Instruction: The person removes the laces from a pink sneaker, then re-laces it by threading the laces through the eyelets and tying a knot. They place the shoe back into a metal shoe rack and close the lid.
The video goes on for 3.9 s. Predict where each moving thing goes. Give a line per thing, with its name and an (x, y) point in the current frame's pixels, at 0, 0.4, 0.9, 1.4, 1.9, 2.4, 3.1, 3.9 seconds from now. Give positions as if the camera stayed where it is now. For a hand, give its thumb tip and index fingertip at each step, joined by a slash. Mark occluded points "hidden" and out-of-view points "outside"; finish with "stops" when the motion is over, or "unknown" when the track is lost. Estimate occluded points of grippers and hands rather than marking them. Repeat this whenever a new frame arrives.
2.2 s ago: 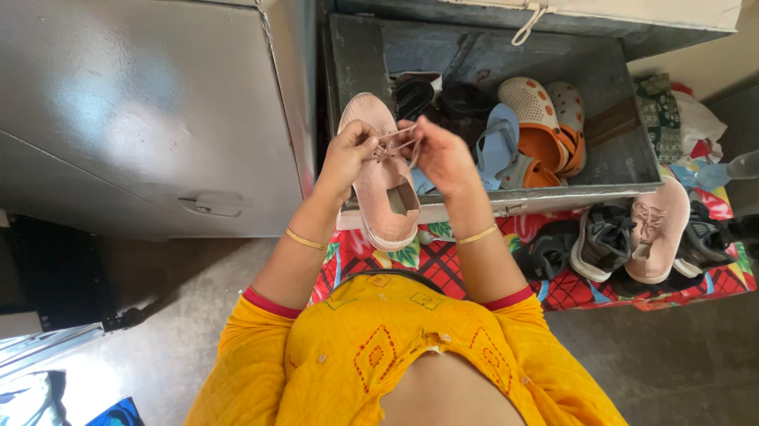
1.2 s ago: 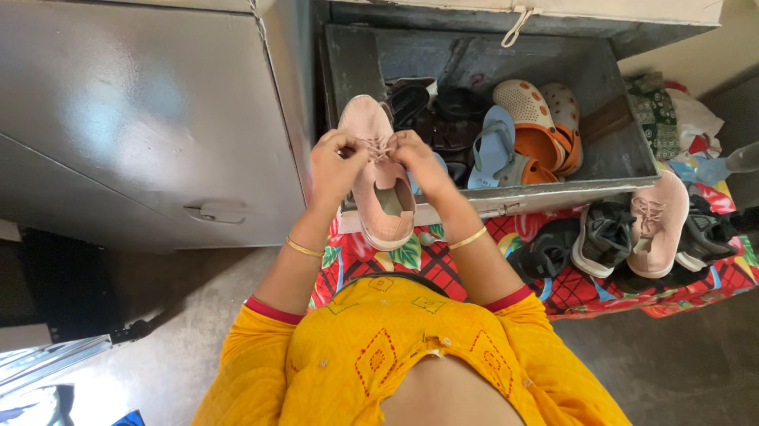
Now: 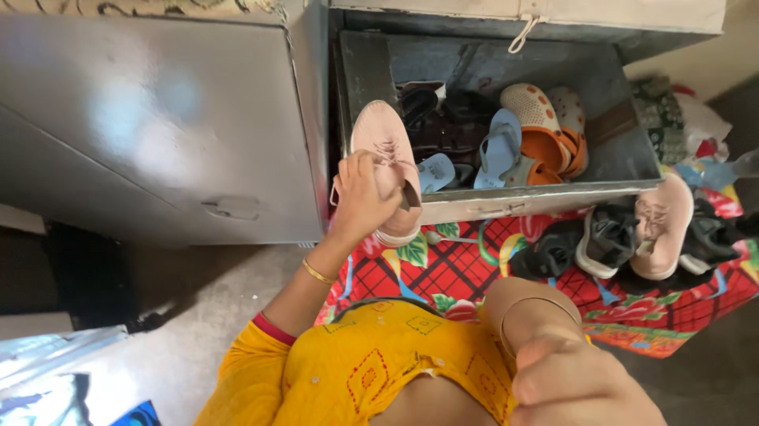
pink sneaker: (387, 169) (398, 162) (403, 167) (403, 181) (409, 179) (405, 182) (404, 191) (427, 128)
pink shoelace: (387, 153) (387, 153) (388, 151) (422, 155) (435, 155) (411, 162) (402, 173) (395, 123)
left hand: (399, 193)/(380, 161) (400, 178)/(380, 143) (390, 180)/(370, 157) (406, 196)/(390, 143) (409, 188)/(392, 144) (405, 195)/(403, 156) (381, 166)/(373, 170) (270, 140)/(246, 162)
right hand: (543, 423)/(538, 409) (459, 135)/(476, 121) (401, 164)/(404, 160) (501, 93)/(488, 112) (518, 104)/(513, 112) (420, 193)/(436, 151) (420, 183)/(420, 148) (441, 143)/(449, 111)

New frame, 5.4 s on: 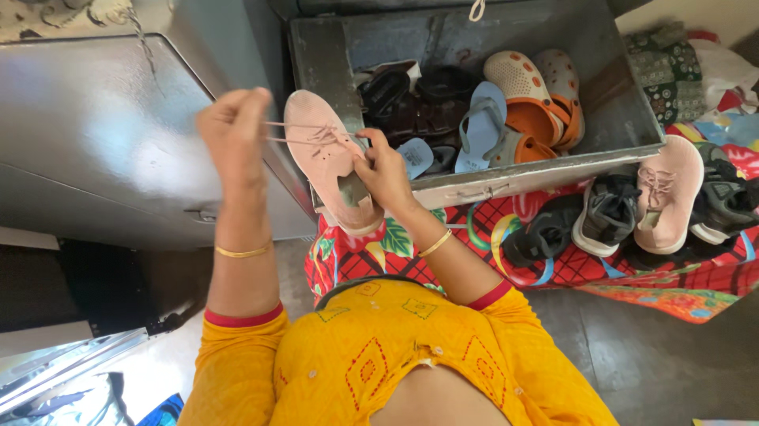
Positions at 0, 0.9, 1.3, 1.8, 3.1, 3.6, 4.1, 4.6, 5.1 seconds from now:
pink sneaker: (333, 162) (353, 168) stops
pink shoelace: (311, 135) (355, 135) (370, 132) (345, 139) (321, 154) (341, 141) (372, 128) (389, 124) (383, 131)
left hand: (268, 94)/(259, 125) (370, 176)/(336, 104) (360, 161)/(338, 133) (337, 144)/(333, 141) (264, 146)/(248, 146) (364, 179)/(322, 108) (363, 183)/(323, 114) (364, 186)/(325, 116) (365, 185)/(327, 119)
right hand: (355, 160)/(361, 136) (371, 104)/(364, 122) (411, 98)/(435, 74) (378, 152)/(371, 127) (352, 154)/(341, 135) (356, 144)/(349, 140) (429, 73)/(445, 100) (458, 65)/(471, 92) (434, 116)/(432, 122)

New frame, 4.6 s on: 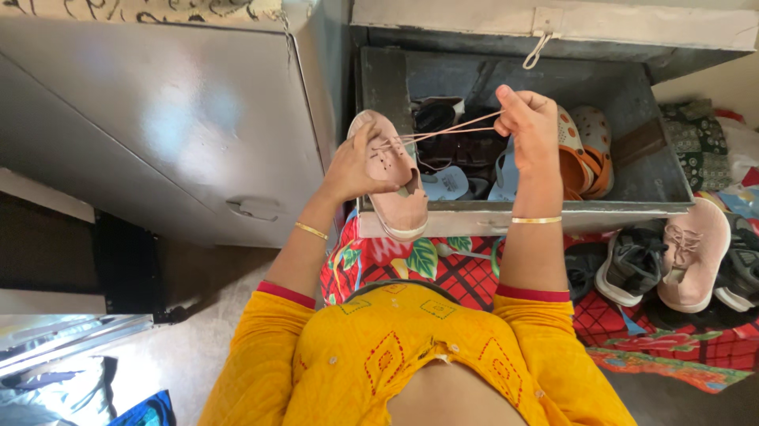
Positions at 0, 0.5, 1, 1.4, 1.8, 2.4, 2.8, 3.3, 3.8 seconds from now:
pink shoelace: (429, 133) (421, 140) (396, 144) (380, 154) (380, 147) (393, 144) (336, 155) hidden hidden
left hand: (393, 189)/(368, 119) (394, 189)/(369, 121) (396, 187)/(371, 123) (396, 186)/(371, 123) (396, 188)/(371, 123) (383, 158)/(383, 145) (272, 139)/(262, 157) outside (266, 178)/(272, 178)
right hand: (503, 89)/(511, 115) (471, 133)/(468, 139) (443, 129)/(447, 114) (390, 159)/(383, 155) (392, 150)/(391, 137) (398, 175)/(410, 138) (409, 164)/(427, 147) (408, 159)/(425, 144) (361, 178)/(353, 191)

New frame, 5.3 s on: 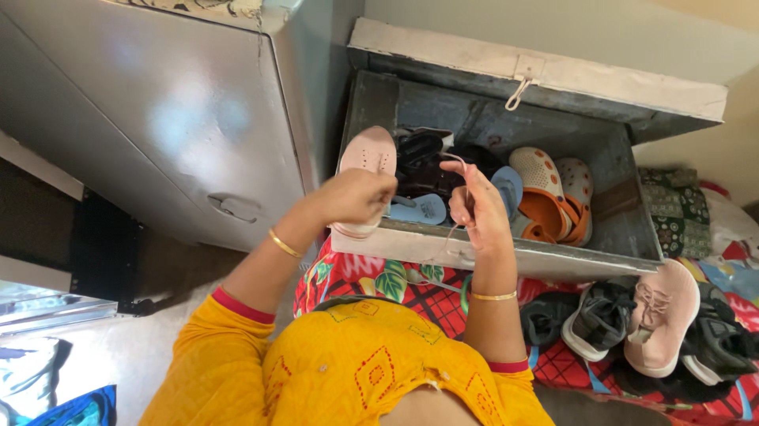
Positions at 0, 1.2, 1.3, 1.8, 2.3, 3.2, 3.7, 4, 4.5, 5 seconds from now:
pink sneaker: (364, 175) (360, 186) (360, 185) (358, 170) (374, 163) (388, 161) (393, 161) (392, 164) (391, 163) (386, 170)
pink shoelace: (457, 178) (405, 217) (402, 219) (385, 223) (399, 240) (410, 222) (414, 225) (411, 226) (407, 220) (407, 209)
left hand: (383, 207)/(384, 196) (376, 226)/(372, 222) (375, 228)/(376, 216) (389, 247)/(360, 209) (367, 163)/(374, 160) (399, 171)/(407, 167) (400, 176)/(405, 172) (402, 168)/(402, 178) (406, 179)/(414, 185) (415, 185)/(414, 193)
right hand: (473, 172)/(446, 172) (406, 202)/(414, 216) (383, 208)/(409, 213) (373, 198)/(387, 198) (402, 195)/(386, 196) (424, 181)/(428, 180) (426, 179)/(429, 181) (423, 189)/(425, 184) (414, 184)/(433, 182) (434, 185)/(434, 181)

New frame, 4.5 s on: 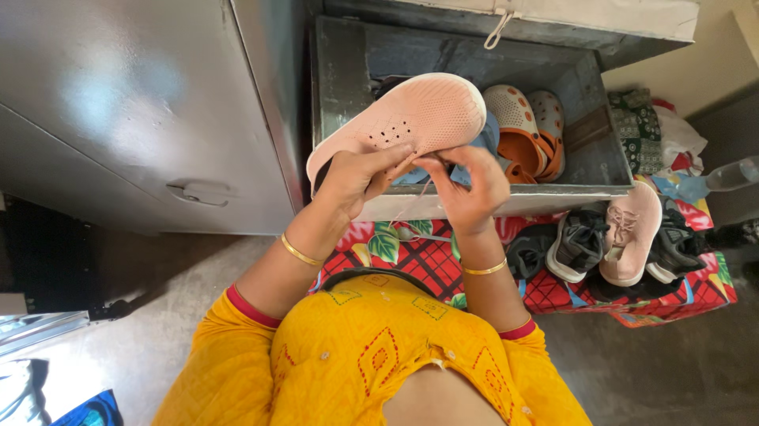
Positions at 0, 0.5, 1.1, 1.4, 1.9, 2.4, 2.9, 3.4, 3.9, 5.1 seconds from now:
pink sneaker: (395, 130) (380, 137) (380, 133) (375, 139) (358, 106) (333, 86) (341, 85) (381, 110) (389, 118) (371, 144)
pink shoelace: (417, 195) (409, 180) (405, 178) (418, 166) (447, 144) (494, 140) (500, 142) (435, 175) (427, 176) (428, 186)
left hand: (406, 147)/(412, 151) (411, 151)/(408, 159) (413, 144)/(411, 150) (413, 158)/(405, 171) (389, 117)/(381, 123) (366, 72)/(363, 87) (369, 70)/(367, 72) (395, 110)/(402, 120) (417, 125)/(417, 114) (428, 148)/(431, 142)
right hand: (422, 154)/(445, 151) (436, 151)/(438, 147) (427, 152)/(433, 144) (423, 158)/(429, 152) (572, 148)/(567, 138) (706, 200)/(678, 218) (725, 222)/(718, 228) (458, 136)/(458, 131) (448, 132)/(453, 130) (439, 150)/(444, 133)

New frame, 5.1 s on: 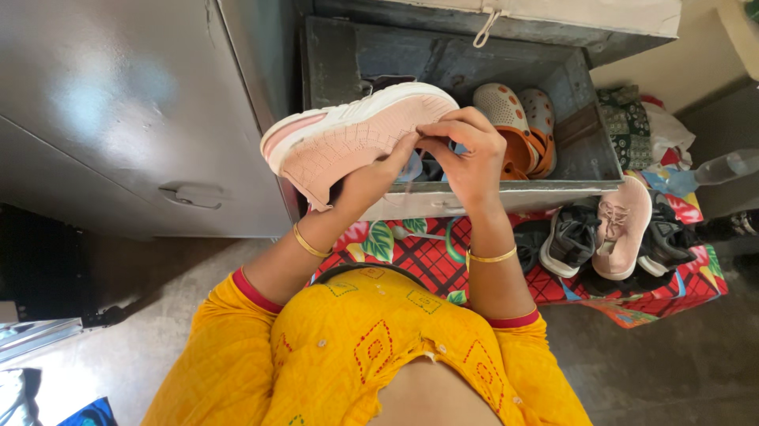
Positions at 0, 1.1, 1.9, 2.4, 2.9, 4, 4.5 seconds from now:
pink sneaker: (356, 137) (350, 118) (341, 141) (335, 138) (336, 143) (343, 125) (346, 123)
pink shoelace: (412, 178) (497, 129) (371, 145) (221, 108) (238, 174) (314, 118) (340, 110)
left hand: (412, 139)/(416, 134) (331, 99)/(347, 89) (344, 98)/(354, 98) outside/(25, 48) (114, 116)/(126, 121) (307, 140)/(301, 133) (328, 130)/(325, 119)
right hand: (422, 141)/(425, 123) (682, 158)/(681, 157) (399, 131)/(398, 117) (351, 185)/(350, 167) (380, 169)/(360, 161) (364, 142)/(359, 136) (368, 132)/(381, 132)

